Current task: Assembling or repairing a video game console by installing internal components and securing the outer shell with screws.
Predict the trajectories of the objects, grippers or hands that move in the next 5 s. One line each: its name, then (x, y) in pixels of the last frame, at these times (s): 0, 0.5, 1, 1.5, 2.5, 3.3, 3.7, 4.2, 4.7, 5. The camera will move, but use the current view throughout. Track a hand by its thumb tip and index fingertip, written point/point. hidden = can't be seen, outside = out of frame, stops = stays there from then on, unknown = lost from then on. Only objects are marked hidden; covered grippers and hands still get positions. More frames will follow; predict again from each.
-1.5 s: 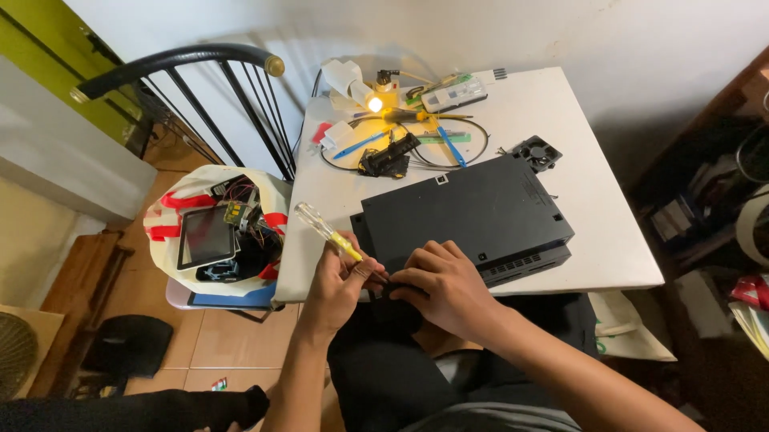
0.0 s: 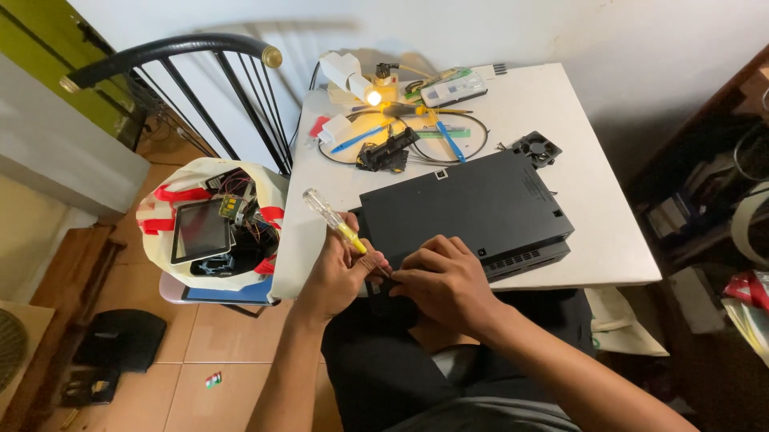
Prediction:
clear and yellow screwdriver: (346, 232) (348, 228) (343, 236) (352, 224) (333, 240) (338, 237) (342, 235) (330, 236) (345, 230) (349, 236)
left hand: (380, 248)/(361, 227) (381, 250)/(365, 227) (376, 250)/(356, 232) (383, 245)/(367, 224) (359, 247)/(344, 238) (357, 243)/(356, 248) (362, 241)/(362, 247) (350, 240)/(351, 248) (364, 239)/(362, 245) (365, 243)/(368, 250)

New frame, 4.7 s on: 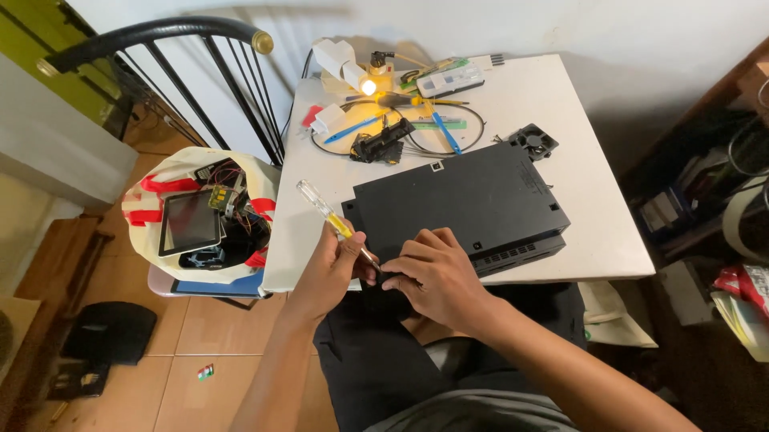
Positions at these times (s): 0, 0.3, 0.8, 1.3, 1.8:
clear and yellow screwdriver: (339, 224) (343, 230) (325, 241) (369, 271) (367, 279)
left hand: (358, 233)/(357, 239) (360, 238)/(362, 245) (341, 244)/(343, 240) (393, 289)/(384, 273) (386, 283)/(376, 283)
right hand: (384, 279)/(388, 273) (384, 278)/(389, 272) (385, 285)/(393, 272) (390, 277)/(393, 274) (451, 257)/(449, 244)

